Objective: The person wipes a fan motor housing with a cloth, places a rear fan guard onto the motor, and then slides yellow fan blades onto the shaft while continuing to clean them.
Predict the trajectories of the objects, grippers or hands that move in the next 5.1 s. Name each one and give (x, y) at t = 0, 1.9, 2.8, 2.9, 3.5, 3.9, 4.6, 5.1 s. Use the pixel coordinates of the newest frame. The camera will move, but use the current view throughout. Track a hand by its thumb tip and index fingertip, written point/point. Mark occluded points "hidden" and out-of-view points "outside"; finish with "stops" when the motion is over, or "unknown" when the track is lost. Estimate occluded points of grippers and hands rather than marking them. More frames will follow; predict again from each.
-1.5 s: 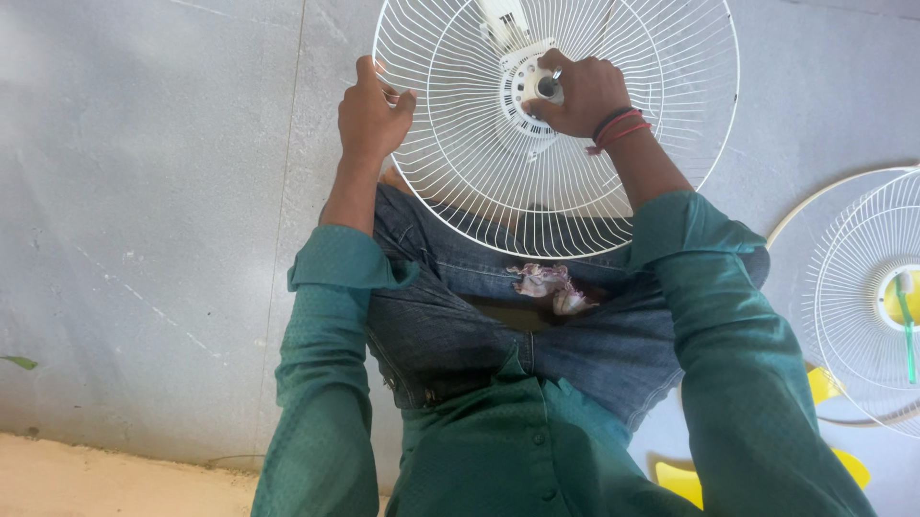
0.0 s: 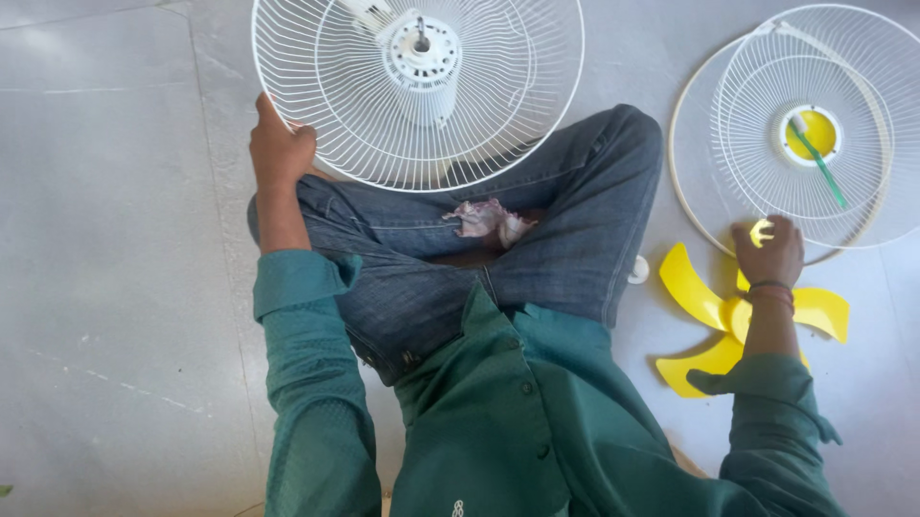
yellow five-blade fan propeller: (745, 317) hidden outside outside (314, 27) (462, 103) (445, 159) (464, 147)
crumpled purple-grey cloth: (490, 221) (490, 221) (490, 221) (490, 221) (475, 212) (498, 199) (547, 171) (542, 181)
left hand: (308, 135)/(274, 95) (467, 126)/(439, 65) (480, 82)/outside (373, 35)/outside (350, 74)/(324, 39) (457, 160)/(466, 136) (415, 220)/(420, 157) (368, 67)/(326, 57)

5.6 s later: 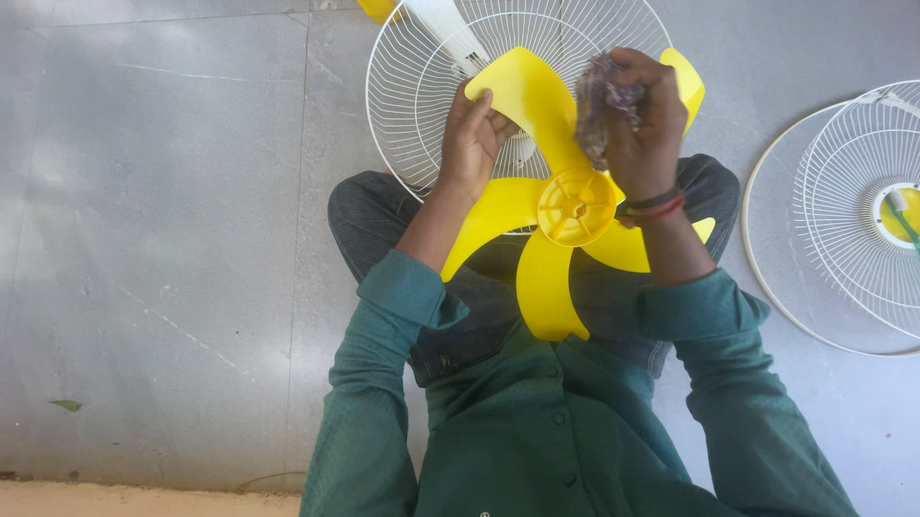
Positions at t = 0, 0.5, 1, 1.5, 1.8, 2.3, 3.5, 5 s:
yellow five-blade fan propeller: (576, 207) (586, 207) (588, 214) (587, 217) (570, 220) (569, 223) (545, 219) (548, 208)
crumpled purple-grey cloth: (605, 103) (586, 103) (583, 88) (567, 80) (537, 103) (487, 114) (479, 138) (468, 138)
left hand: (485, 90)/(500, 73) (445, 107)/(517, 76) (425, 123)/(509, 81) (416, 128)/(501, 87) (406, 138)/(494, 88) (395, 153)/(473, 105) (478, 163)/(451, 121) (375, 173)/(434, 113)
right hand: (606, 106)/(614, 82) (502, 94)/(538, 33) (489, 102)/(534, 28) (468, 134)/(510, 48) (509, 130)/(550, 54) (458, 162)/(493, 78) (476, 121)/(488, 110) (453, 195)/(455, 137)

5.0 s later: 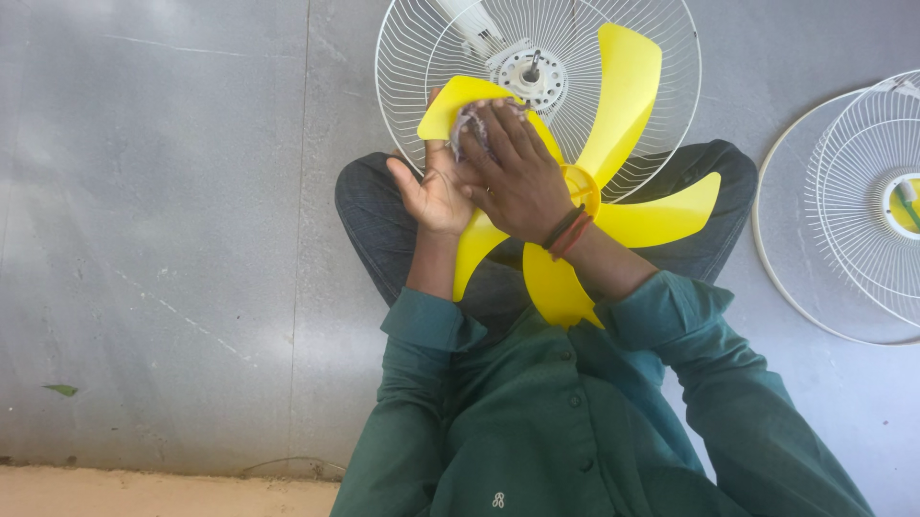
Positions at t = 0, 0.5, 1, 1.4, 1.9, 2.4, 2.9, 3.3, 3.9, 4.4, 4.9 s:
yellow five-blade fan propeller: (562, 200) (564, 205) (576, 208) (573, 209) (575, 208) (573, 210) (588, 213) (585, 209) (558, 200) stops
crumpled purple-grey cloth: (482, 126) (477, 117) (473, 96) (495, 83) (500, 74) (444, 116) (451, 128) (496, 83) (465, 113) (475, 119) (492, 132)
left hand: (383, 163)/(444, 99) (377, 169)/(451, 109) (382, 164)/(451, 110) (381, 170)/(456, 108) (382, 171)/(456, 110) (379, 177)/(442, 113) (391, 174)/(460, 115) (384, 169)/(459, 112) (369, 175)/(439, 113) stops
right hand: (465, 187)/(468, 125) (448, 181)/(470, 111) (436, 170)/(455, 98) (449, 156)/(475, 85) (449, 150)/(483, 76) (415, 192)/(433, 120) (431, 193)/(442, 134) (488, 129)/(488, 78) (440, 180)/(464, 114) (444, 186)/(475, 118) (464, 194)/(490, 127)

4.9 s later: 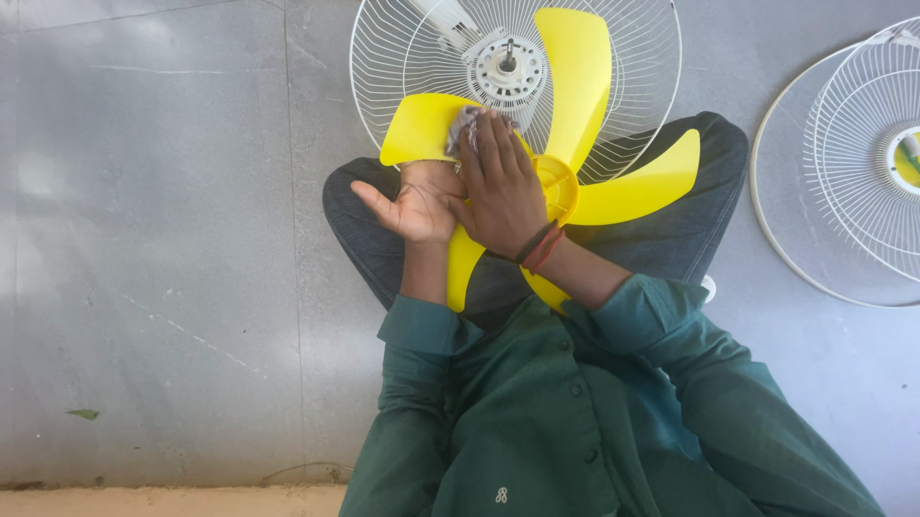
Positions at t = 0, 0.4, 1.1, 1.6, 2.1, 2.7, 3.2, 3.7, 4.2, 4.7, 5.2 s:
crumpled purple-grey cloth: (471, 131) (488, 123) hidden hidden hidden hidden (487, 177) (484, 157) (488, 130) (496, 109) (455, 134)
right hand: (451, 196)/(468, 127) (477, 172)/(488, 120) (491, 196)/(494, 196) (499, 196)/(502, 195) (505, 175)/(516, 176) (508, 184)/(510, 182) (505, 176)/(483, 166) (459, 230)/(459, 169) (450, 192)/(490, 122) (445, 161)/(497, 98) (419, 208)/(442, 130)

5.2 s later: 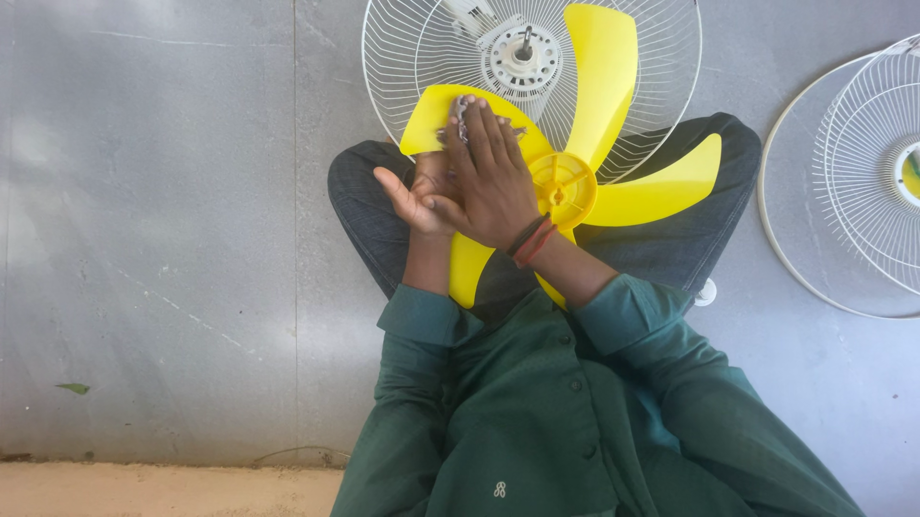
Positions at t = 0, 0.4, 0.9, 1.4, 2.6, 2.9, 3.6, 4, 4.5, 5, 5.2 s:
yellow five-blade fan propeller: (559, 190) (563, 192) (566, 196) (564, 193) (561, 191) (556, 194) (551, 201) (530, 218) (530, 221) (519, 217) (522, 221)
crumpled purple-grey cloth: (469, 121) (483, 79) (416, 137) (459, 90) (496, 200) (648, 44) (601, 24) (542, 26) (505, 13) (479, 37) (466, 21)
left hand: (369, 172)/(437, 106) (372, 171)/(428, 112) (368, 173)/(406, 115) (366, 177)/(432, 113) (365, 174)/(436, 113) (377, 173)/(435, 116) (424, 160)/(363, 128) (471, 59)/(535, 23) (431, 90)/(521, 43) (410, 97)/(497, 49) (409, 100)/(500, 46)
right hand: (428, 195)/(456, 116) (420, 149)/(466, 75) (394, 222)/(400, 137) (423, 154)/(456, 75) (503, 203)/(489, 191) (634, 61)/(635, 18) (594, 29)/(593, 4) (527, 83)/(543, 9) (478, 126)/(490, 16) (446, 157)/(464, 44) (446, 119)/(469, 9)

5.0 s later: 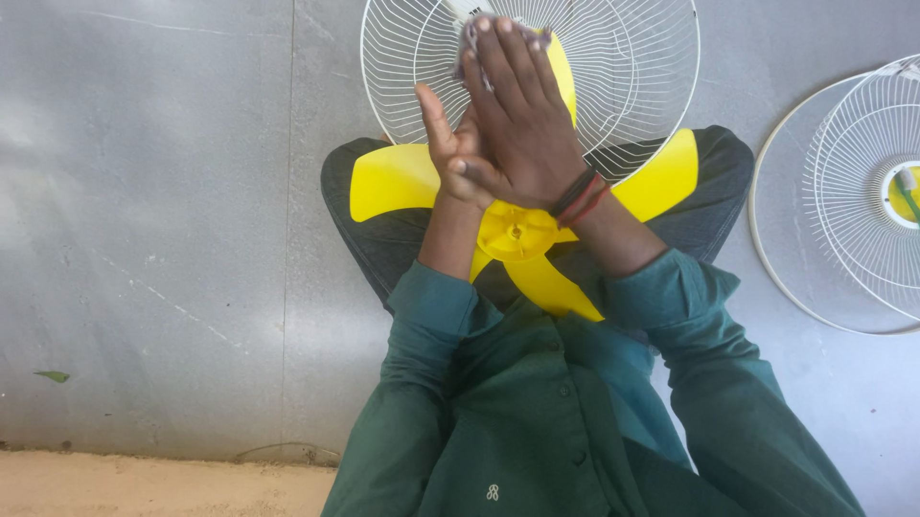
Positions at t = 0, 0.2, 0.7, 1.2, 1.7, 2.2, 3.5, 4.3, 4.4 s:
yellow five-blade fan propeller: (516, 224) (519, 227) (520, 223) (510, 221) (508, 218) (509, 222) (512, 222) (502, 221) (498, 219)
crumpled purple-grey cloth: (492, 46) (480, 30) (514, 44) (536, 113) (539, 155) (531, 184) (526, 76) (520, 189) (510, 188)
left hand: (416, 100)/(504, 60) (416, 103)/(507, 57) (413, 108)/(508, 63) (407, 113)/(503, 60) (397, 114)/(492, 59) (399, 113)/(493, 59) (415, 104)/(504, 62) (411, 107)/(493, 59) (408, 107)/(490, 59)
right hand: (452, 160)/(476, 52) (454, 122)/(483, 19) (466, 147)/(507, 54) (473, 183)/(534, 108) (480, 214)/(538, 143) (523, 202)/(532, 192) (542, 99)/(522, 81) (538, 196)/(521, 189) (528, 195)/(511, 189)

